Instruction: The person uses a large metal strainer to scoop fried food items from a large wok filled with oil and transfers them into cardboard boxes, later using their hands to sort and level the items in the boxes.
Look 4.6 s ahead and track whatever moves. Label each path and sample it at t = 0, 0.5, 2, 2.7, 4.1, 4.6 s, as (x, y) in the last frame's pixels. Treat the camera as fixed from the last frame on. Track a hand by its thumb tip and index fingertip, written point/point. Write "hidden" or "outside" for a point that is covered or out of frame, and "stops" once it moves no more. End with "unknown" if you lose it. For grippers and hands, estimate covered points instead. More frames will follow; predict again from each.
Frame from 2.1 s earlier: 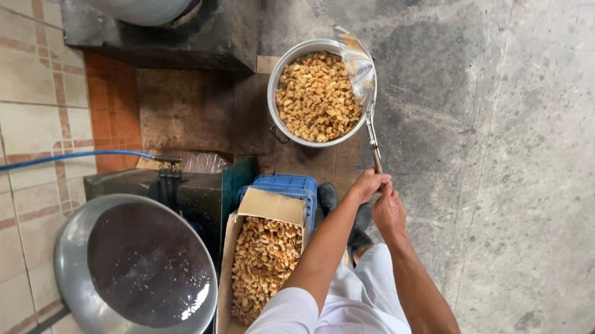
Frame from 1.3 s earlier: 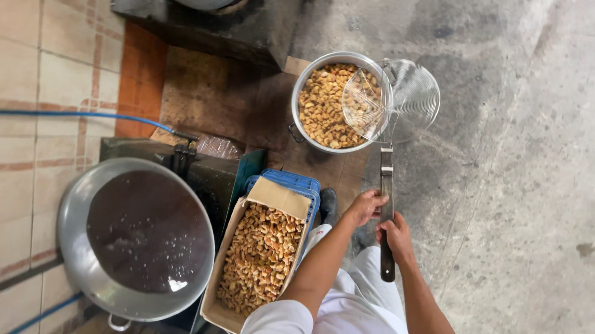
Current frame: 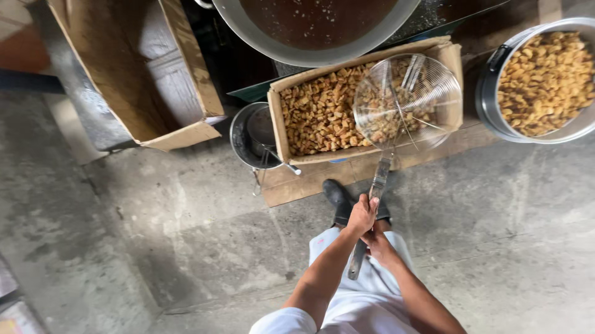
large wire strainer with long handle: (405, 108) (401, 93) stops
handful of fried food cubes: hidden hidden (337, 141) (333, 139) (390, 118) (394, 103)
left hand: (377, 197)/(370, 203) (408, 187)/(402, 195) (332, 98)/(319, 87) (332, 102)/(319, 90) (365, 90)/(363, 91) (314, 98)/(315, 86)
right hand: (360, 231)/(362, 222) (408, 215)/(411, 205) (355, 120)/(361, 128) (350, 118)/(351, 124) (414, 104)/(414, 109) (323, 96)/(339, 84)

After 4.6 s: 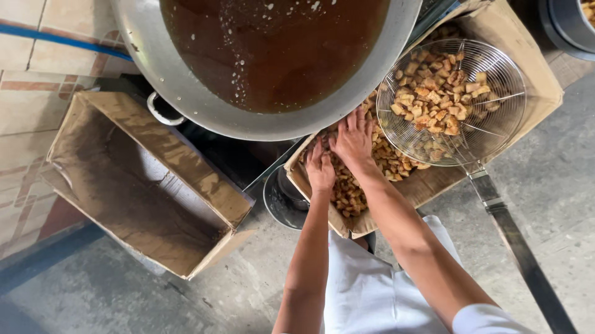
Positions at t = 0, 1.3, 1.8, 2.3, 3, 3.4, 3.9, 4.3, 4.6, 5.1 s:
handful of fried food cubes: hidden (356, 163) (354, 165) (370, 186) hidden hidden hidden hidden hidden hidden
handful of fried food cubes: hidden hidden hidden hidden hidden hidden (354, 172) (347, 173) (348, 173) (439, 147)
left hand: (326, 153)/(320, 137) (342, 144)/(326, 132) (331, 142)/(328, 142) (350, 165)/(351, 153) (335, 171)/(329, 157) (328, 160)/(325, 144) (340, 154)/(323, 145) (338, 154)/(324, 151) (335, 167)/(331, 161) (418, 139)/(404, 125)
right hand: (335, 138)/(347, 115) (370, 159)/(384, 154) (375, 157)/(379, 147) (389, 178)/(387, 160) (365, 178)/(366, 156) (331, 154)/(339, 132) (365, 165)/(393, 156) (356, 164)/(364, 157) (360, 171)/(359, 156) (461, 132)/(461, 118)

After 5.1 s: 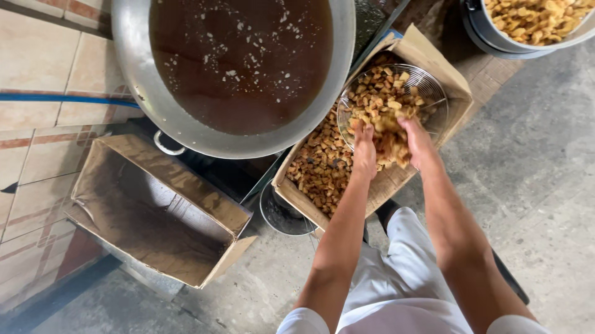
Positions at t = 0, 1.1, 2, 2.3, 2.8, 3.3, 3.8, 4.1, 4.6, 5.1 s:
large wire strainer with long handle: (398, 108) (372, 112) (378, 32) (292, 6) (271, 12) outside (229, 32) (230, 52) (247, 55) (254, 63)
left hand: (368, 126)/(360, 119) (407, 222)/(400, 213) (364, 223)/(359, 209) (333, 183)/(323, 172) (329, 148)/(316, 137) (313, 126)/(333, 109) (308, 135)/(305, 135) (285, 151)/(274, 156) (291, 156)/(281, 161) (297, 174)/(290, 179)
right hand: (399, 118)/(402, 109) (401, 204)/(408, 200) (360, 197)/(367, 199) (319, 163)/(328, 161) (312, 132)/(320, 124) (306, 114)/(314, 100) (385, 73)/(409, 53) (350, 74)/(369, 50) (336, 132)/(336, 95) (332, 135)/(327, 105)

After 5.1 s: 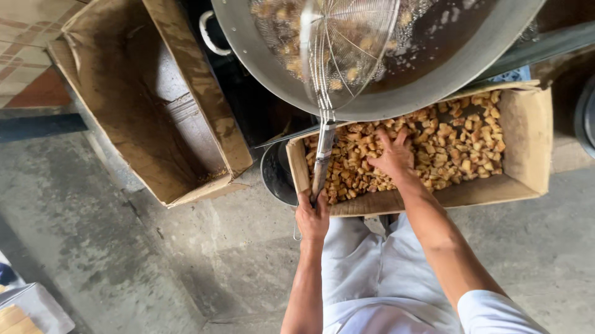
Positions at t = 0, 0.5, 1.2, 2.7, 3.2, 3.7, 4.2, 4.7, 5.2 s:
large wire strainer with long handle: (342, 46) (330, 53) (343, 48) (330, 38) (342, 40) (333, 41) (333, 47) (341, 46) (340, 43)
handful of fried food cubes: hidden (391, 156) (348, 65) hidden hidden hidden hidden hidden hidden
handful of fried food cubes: hidden hidden hidden hidden (384, 172) (354, 47) hidden hidden hidden
left hand: (324, 194)/(313, 194) (324, 205)/(314, 205) (326, 207)/(318, 208) (325, 203)/(318, 206) (326, 209)/(318, 215) stops
right hand: (369, 165)/(382, 133) (381, 168)/(388, 148) (368, 88)/(395, 58) (353, 189)/(345, 161) (379, 163)/(372, 144) (374, 93)/(383, 67) (445, 144)/(497, 137) (380, 183)/(401, 147) (390, 166)/(382, 149)

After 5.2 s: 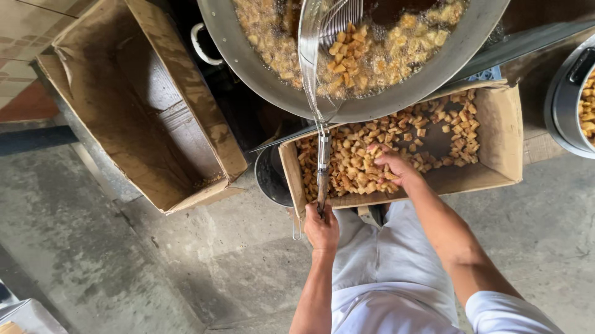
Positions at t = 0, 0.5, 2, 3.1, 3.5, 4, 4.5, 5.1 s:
large wire strainer with long handle: (324, 51) (309, 48) (311, 49) (317, 46) (300, 36) (305, 44) (309, 40) (296, 41)
handful of fried food cubes: (381, 163) (351, 86) hidden hidden hidden hidden hidden hidden
handful of fried food cubes: hidden hidden hidden (369, 143) (324, 34) hidden hidden hidden
left hand: (327, 203)/(320, 207) (320, 205)/(312, 207) (321, 200)/(314, 199) (318, 206)/(311, 210) (318, 199)/(309, 201) stops
right hand: (378, 160)/(370, 145) (363, 78)/(356, 85) (345, 191)/(349, 153) (369, 138)/(363, 120) (352, 63)/(356, 45) (390, 118)/(431, 101) (345, 146)/(368, 115) (356, 149)/(369, 135)

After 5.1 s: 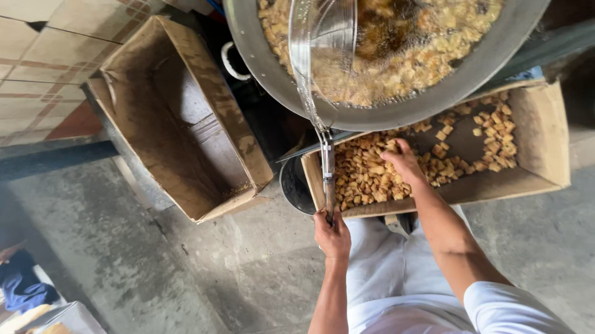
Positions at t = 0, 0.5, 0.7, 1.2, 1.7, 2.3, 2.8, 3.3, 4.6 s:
large wire strainer with long handle: (318, 51) (328, 44) (317, 40) (325, 49) (329, 48) (327, 46) (336, 51) (329, 35) (374, 51)
handful of fried food cubes: (391, 150) (349, 81) (345, 29) hidden hidden hidden hidden hidden hidden
handful of fried food cubes: hidden hidden hidden hidden hidden (386, 180) (392, 171) (345, 38) hidden
left hand: (336, 210)/(329, 213) (337, 210)/(329, 210) (336, 204)/(328, 208) (339, 204)/(331, 205) (339, 207)/(330, 209) (339, 211)/(331, 211) (339, 219)/(329, 213) (339, 225)/(331, 229) (353, 254)/(341, 253)
right hand: (380, 159)/(393, 144) (364, 41)/(347, 56) (380, 59)/(378, 53) (380, 190)/(401, 157) (377, 195)/(379, 165) (380, 194)/(380, 167) (390, 166)/(385, 156) (365, 20)/(362, 25) (380, 227)/(373, 222)

